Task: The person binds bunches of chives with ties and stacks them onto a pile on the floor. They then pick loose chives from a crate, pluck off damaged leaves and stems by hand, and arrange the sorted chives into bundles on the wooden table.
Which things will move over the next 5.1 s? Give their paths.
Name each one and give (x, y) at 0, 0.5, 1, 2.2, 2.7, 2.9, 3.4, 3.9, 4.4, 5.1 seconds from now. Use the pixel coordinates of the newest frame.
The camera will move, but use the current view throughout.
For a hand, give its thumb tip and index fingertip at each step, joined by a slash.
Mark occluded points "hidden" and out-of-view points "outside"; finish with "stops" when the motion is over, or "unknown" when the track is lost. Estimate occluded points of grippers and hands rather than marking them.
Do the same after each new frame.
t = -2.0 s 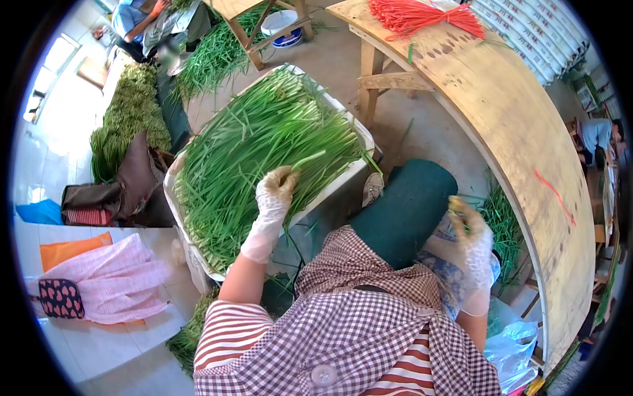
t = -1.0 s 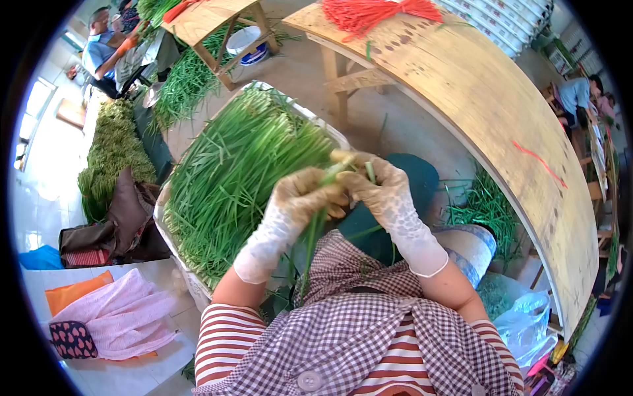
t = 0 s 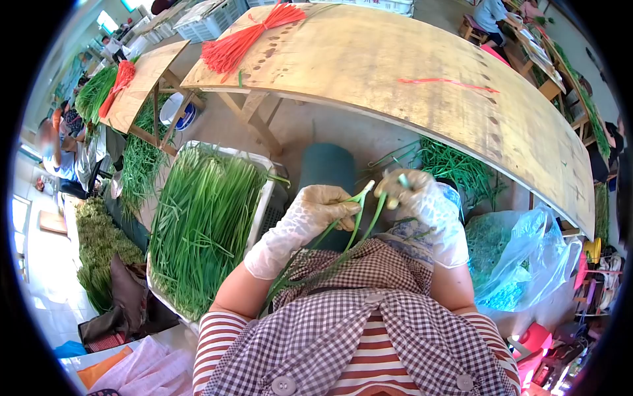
small bunch of a few chive stalks: (341, 230) (350, 213) (346, 206) (444, 56) (469, 76) (493, 93) (482, 100) stops
single red tie: (449, 82) (449, 82) (449, 82) (449, 82) (481, 117) (486, 122) (476, 124) stops
large bunch of chives: hidden hidden hidden hidden hidden hidden hidden (228, 195) (203, 204) (222, 208)
left hand: (356, 207)/(355, 210) (366, 195)/(364, 187) (356, 177)/(359, 180) (363, 13)/outside (469, 110)/(469, 106) (475, 120)/(477, 113) (350, 235)/(356, 215) (226, 203)/(209, 193) (201, 187)/(183, 175) (216, 190)/(216, 179)
right hand: (388, 181)/(384, 184) (373, 171)/(366, 169) (366, 172)/(365, 172) (513, 82)/(515, 58) (491, 116)/(495, 117) (503, 130)/(511, 123) (325, 167)/(321, 139) (241, 193)/(252, 180) (208, 181)/(210, 170) (217, 181)/(220, 168)

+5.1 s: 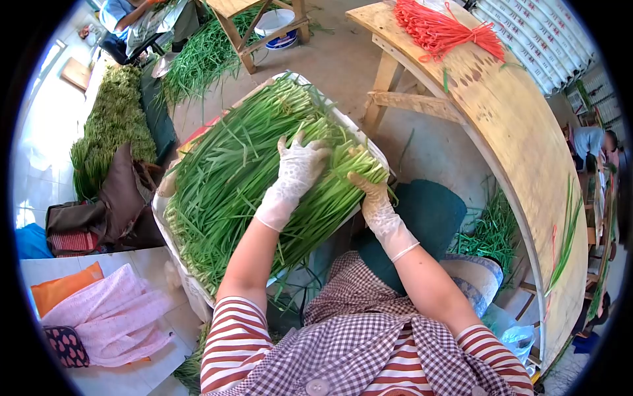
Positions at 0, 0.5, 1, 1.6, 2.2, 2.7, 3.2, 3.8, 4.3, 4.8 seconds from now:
large bunch of chives: (326, 196) (308, 224) (391, 182) (436, 221) (526, 233) (528, 276) (570, 282) (526, 208) (519, 195) (504, 191)
left hand: (320, 164)/(328, 151) (337, 184)/(347, 168) (318, 194)/(324, 176) (288, 248)/(293, 232) (458, 259)/(469, 261) (506, 280)/(527, 292) (517, 280)/(498, 300) (489, 269)/(494, 252) (475, 267)/(482, 247) (471, 269)/(478, 250)
right hand: (352, 171)/(359, 153) (321, 197)/(328, 171) (533, 119)/(518, 98) (557, 192)/(565, 168) (472, 293)/(488, 301) (470, 339)/(490, 345) (528, 321)/(543, 332) (499, 292)/(510, 284) (571, 119)/(569, 111) unknown

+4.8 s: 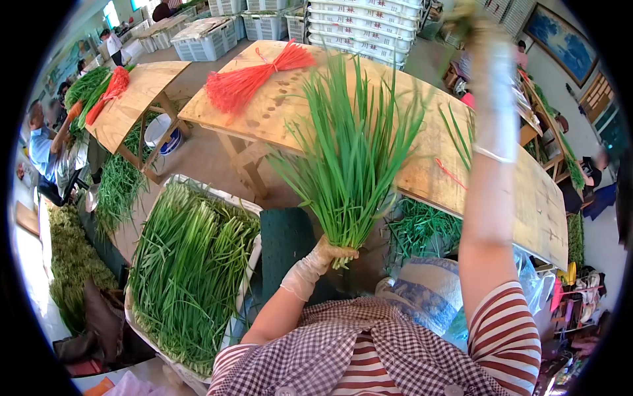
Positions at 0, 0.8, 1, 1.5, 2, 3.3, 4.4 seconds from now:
single red tie: (450, 174) (450, 174) (450, 174) (450, 174) (450, 174) (450, 174) (474, 181)
large bunch of chives: (346, 173) (349, 178) (347, 178) (355, 179) (397, 96) (399, 34) (372, 110)
left hand: (356, 253)/(358, 234) (360, 253)/(360, 237) (367, 254)/(364, 236) (368, 257)/(362, 239) (425, 93)/(412, 72) (425, 12)/(419, 8) (398, 83)/(378, 53)
right hand: (460, 25)/(454, 22) (439, 256)/(442, 248) (399, 244)/(406, 216) (353, 242)/(361, 218) (408, 191)/(416, 128) (454, 144)/(463, 122) (504, 175)/(503, 169)

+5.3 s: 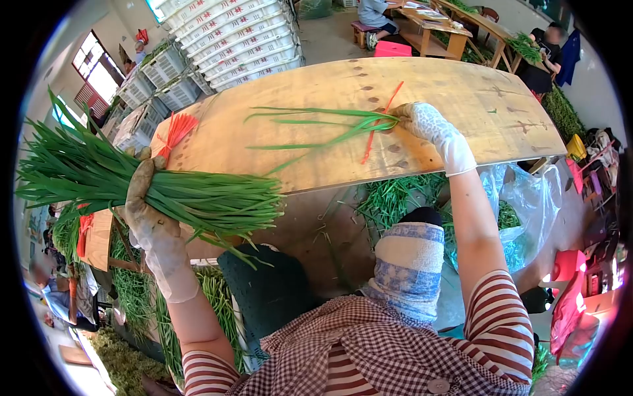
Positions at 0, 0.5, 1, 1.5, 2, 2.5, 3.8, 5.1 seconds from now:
small bunch of a few chive stalks: (346, 123) (364, 72) (384, 116) (389, 124) stops
large bunch of chives: (153, 186) (158, 191) (151, 185) (239, 270) (247, 262) (245, 273) (252, 290) (250, 289)
left hand: (147, 165)/(142, 151) (147, 172)/(146, 156) (132, 165)/(129, 147) (206, 267)/(196, 245) (179, 263)/(193, 275) (200, 273)/(220, 284) (186, 310)/(190, 311) (183, 293)/(191, 298)
right hand: (398, 120)/(394, 116) (385, 106)/(390, 107) (408, 141)/(416, 133) (313, 256)/(299, 236) (365, 202)/(362, 201) (342, 255)/(338, 244) (348, 261)/(340, 257) (350, 236)/(348, 232)

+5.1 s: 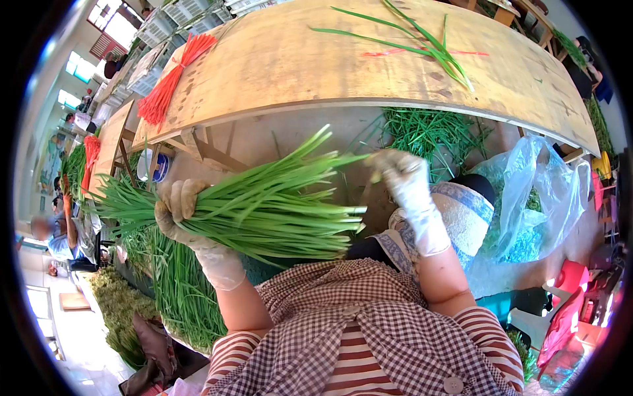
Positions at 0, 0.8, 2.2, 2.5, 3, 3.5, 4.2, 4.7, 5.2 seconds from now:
large bunch of chives: (242, 208) (239, 217) (261, 203) (210, 174) (220, 153) (224, 139) (205, 81) (219, 80) (245, 107)
left hand: (157, 204)/(167, 212) (142, 206)/(153, 212) (180, 172)/(194, 162) (152, 181)/(165, 166) (154, 176)/(164, 160) (150, 163)/(157, 148) (111, 123)/(127, 97) (122, 117)/(133, 98) (145, 126)/(153, 110)
right hand: (377, 162)/(375, 158) (378, 156)/(378, 148) (375, 188)/(363, 182) (444, 153)/(438, 128) (369, 140)/(367, 128) (326, 153)/(329, 142) (343, 156)/(334, 158) (312, 151)/(298, 131) (328, 195)/(326, 185)

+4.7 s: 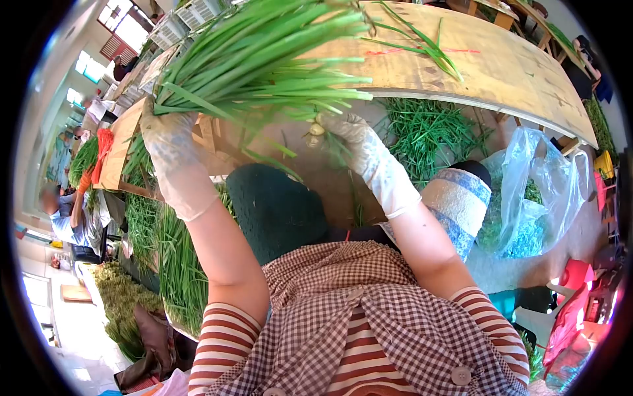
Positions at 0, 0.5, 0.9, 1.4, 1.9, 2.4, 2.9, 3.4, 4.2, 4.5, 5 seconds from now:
large bunch of chives: (242, 69) (263, 94) (259, 121) (252, 144) (247, 151) (246, 150) (244, 155) (244, 163) (237, 166) (234, 169) (238, 178)
left hand: (153, 93)/(164, 78) (172, 104)/(181, 91) (165, 124)/(180, 110) (166, 146)/(179, 139) (169, 145)/(181, 152) (166, 147)/(177, 151) (156, 156)/(169, 166) (162, 150)/(173, 159) (149, 161)/(164, 172) (155, 162)/(167, 172) (170, 154)/(180, 168)
right hand: (322, 123)/(310, 111) (335, 165)/(333, 158) (381, 146)/(374, 128) (352, 165)/(355, 146) (353, 160)/(350, 155) (342, 163)/(338, 146) (365, 140)/(365, 128) (328, 173)/(329, 170) (353, 166)/(350, 160) (344, 153)/(345, 139) (353, 197)/(352, 195)

